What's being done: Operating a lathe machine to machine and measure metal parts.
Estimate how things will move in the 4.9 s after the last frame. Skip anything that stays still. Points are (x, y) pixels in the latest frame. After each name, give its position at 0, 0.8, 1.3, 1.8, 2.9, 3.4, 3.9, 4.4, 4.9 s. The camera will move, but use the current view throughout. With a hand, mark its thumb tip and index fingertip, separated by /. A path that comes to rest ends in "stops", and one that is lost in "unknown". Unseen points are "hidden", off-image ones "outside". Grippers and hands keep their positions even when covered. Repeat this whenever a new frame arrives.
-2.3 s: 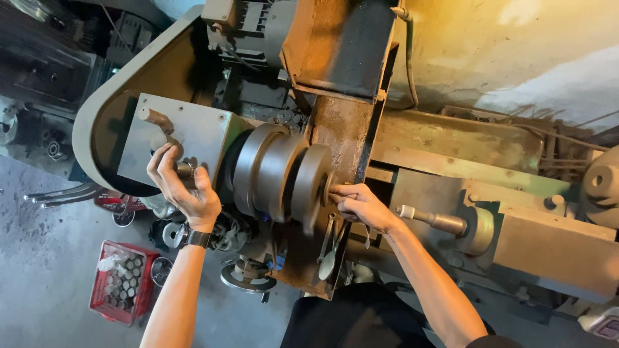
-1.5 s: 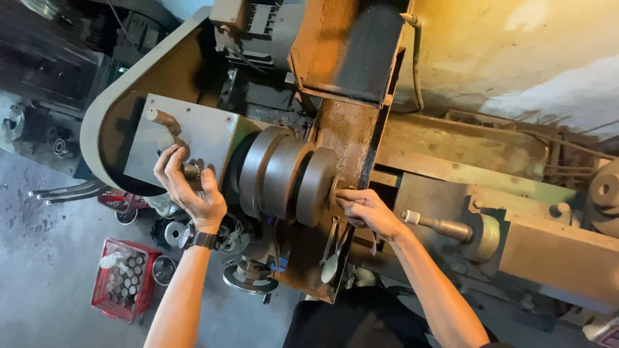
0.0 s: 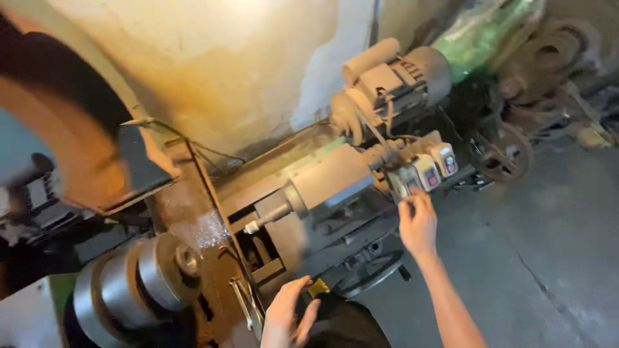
beige cloth rag: outside outside outside outside outside outside (301, 339) (350, 315) (305, 271)
left hand: (310, 302)/(300, 279) (341, 299)/(332, 273) outside outside outside outside outside (311, 326)/(314, 304) (276, 279)/(274, 259)
right hand: (400, 204)/(403, 201) (397, 188)/(401, 187) (302, 312)/(296, 308) outside outside outside/(272, 329) outside/(329, 316) (372, 313)/(362, 295) (344, 278)/(334, 275)

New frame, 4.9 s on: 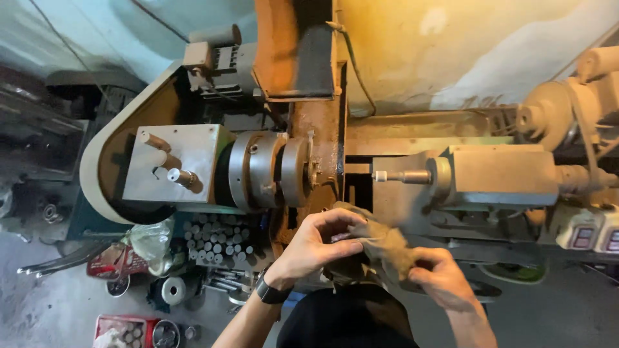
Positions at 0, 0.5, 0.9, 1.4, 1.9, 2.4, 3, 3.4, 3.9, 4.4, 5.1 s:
round lathe chuck: (270, 171) (270, 171) (266, 196) (278, 178) (273, 181) (273, 181) (273, 181) (277, 189) (278, 185) (276, 183) (274, 188)
beige cloth rag: (372, 246) (384, 250) (326, 198) (326, 195) (326, 202) (344, 228) (397, 263) (368, 237) (328, 196) (328, 198) (329, 190)
left hand: (359, 247)/(363, 226) (346, 254)/(341, 249) (263, 155)/(248, 160) (251, 214)/(236, 204) (267, 274)/(263, 262) (286, 260)/(284, 244) (395, 276)/(388, 260) (262, 146)/(250, 138) (252, 167)/(239, 161) (250, 225)/(242, 211) (262, 148)/(246, 151)
right hand: (411, 276)/(400, 266) (405, 235)/(381, 220) (324, 219)/(335, 181) (325, 206)/(321, 184) (319, 201)/(316, 185) (354, 211)/(337, 200) (420, 302)/(413, 282) (374, 242)/(366, 206) (329, 209)/(323, 179) (326, 207)/(322, 186) (330, 208)/(329, 176)

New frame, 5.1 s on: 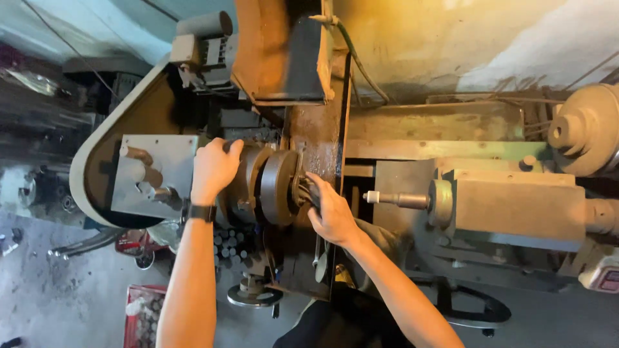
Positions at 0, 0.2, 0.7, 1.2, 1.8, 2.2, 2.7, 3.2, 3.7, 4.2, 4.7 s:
round lathe chuck: (259, 186) (252, 185) (238, 201) stops
beige cloth rag: (309, 193) (312, 193) (316, 205) (290, 254) (181, 317) (192, 303) (202, 291) (228, 329) (141, 309) (164, 271) hidden
shiny steel pin: (158, 195) (158, 195) (158, 195) (158, 195) (158, 195) (163, 199) (214, 280) (259, 281) (301, 281) (316, 264) (312, 259)
small needle bearing ring: (166, 196) (166, 196) (166, 196) (166, 196) (166, 196) (166, 196) (166, 196) (166, 196) (166, 196) (166, 196) (185, 203)
left hand: (241, 145)/(227, 148) (225, 193)/(209, 182) (310, 287)/(287, 263) (300, 290)/(299, 267) (191, 327)/(186, 317) (179, 325)/(195, 296) (204, 324)/(209, 294) (240, 330)/(232, 322) (147, 309)/(140, 306) (168, 262)/(139, 261) (184, 222)/(169, 211)
right hand: (314, 209)/(312, 176) (317, 205)/(312, 176) (321, 210)/(315, 184) outside/(279, 308) (179, 282)/(171, 267) (141, 226)/(149, 205) (200, 284)/(203, 286) (265, 301)/(261, 307) (302, 289)/(299, 281) (318, 269)/(313, 265) (315, 270)/(310, 260)

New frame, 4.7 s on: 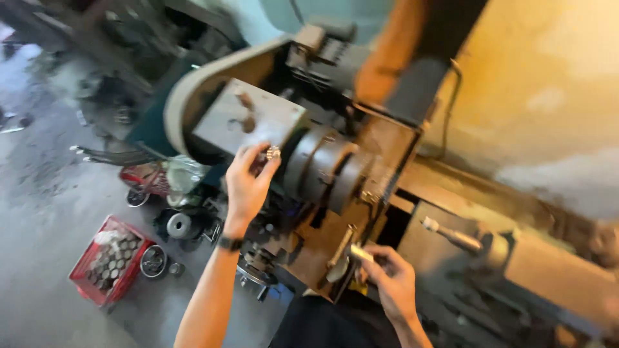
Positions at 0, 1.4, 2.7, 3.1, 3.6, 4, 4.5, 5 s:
round lathe chuck: (328, 169) (342, 179) (337, 187) (339, 187) (340, 190) (343, 190) (344, 190) (345, 185)
shiny steel pin: (361, 254) (374, 245) (364, 216) (364, 213) (360, 212) (359, 219) stops
small needle bearing ring: (273, 153) (366, 240) (359, 212) (359, 210) hidden hidden hidden hidden
left hand: (279, 165)/(272, 150) (337, 185)/(344, 169) (323, 161)/(328, 152) (323, 161)/(329, 153) (321, 169)/(331, 160) (322, 171)/(331, 164) (324, 171)/(333, 164) (325, 168)/(335, 160)
right hand: (367, 263)/(363, 253) (377, 251)/(376, 239) (368, 220)/(378, 209) (371, 217)/(380, 206) (394, 191)/(375, 187) (389, 182)/(359, 182) (396, 183)/(361, 181) (384, 185)/(358, 190)

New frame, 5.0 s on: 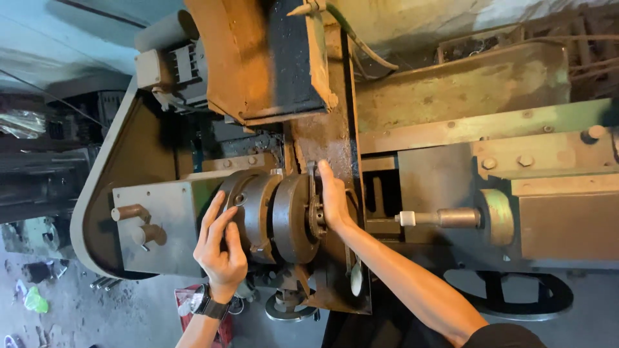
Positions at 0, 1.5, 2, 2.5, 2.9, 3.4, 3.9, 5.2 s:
round lathe chuck: (268, 217) (263, 218) (278, 228) (276, 230) (262, 230) stops
long bent socket wrench: hidden hidden hidden (392, 244) (359, 286) (344, 238) (342, 238) (336, 241)
left hand: (228, 222)/(232, 207) (232, 214)/(218, 197) (240, 203)/(243, 199) (242, 216)/(215, 193) (331, 227)/(331, 203) (344, 195)/(349, 171) (352, 190)/(356, 166) (378, 196)/(356, 176)

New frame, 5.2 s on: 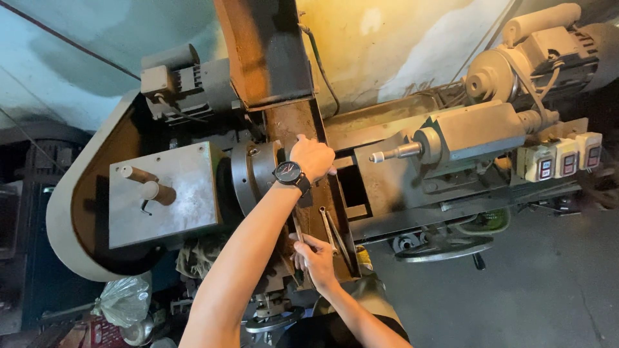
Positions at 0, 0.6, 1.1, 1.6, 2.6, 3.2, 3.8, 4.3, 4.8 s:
shiny steel pin: hidden hidden hidden hidden (300, 220) (277, 274) (215, 243) (171, 217) (173, 218)
small needle bearing ring: hidden hidden hidden hidden (331, 209) (288, 260) (217, 243) (198, 232) (179, 221)
long bent socket wrench: (299, 232) (314, 246) (332, 224) (327, 241) (327, 241) (327, 241) (327, 241) (326, 230) (323, 238)
left hand: (335, 173)/(319, 163) (334, 170)/(320, 165) (338, 147)/(325, 141) (329, 146)/(317, 141) (294, 216)/(291, 203) (274, 289)/(265, 275) (209, 253)/(199, 238) (177, 213)/(148, 196) (243, 188)/(228, 174)
right hand: (298, 243)/(291, 237) (337, 258)/(324, 266) (338, 259)/(341, 232) (339, 230)/(339, 221) (334, 215)/(328, 214) (293, 268)/(285, 246) (299, 241)/(291, 239) (310, 227)/(313, 222) (303, 233)/(302, 214)

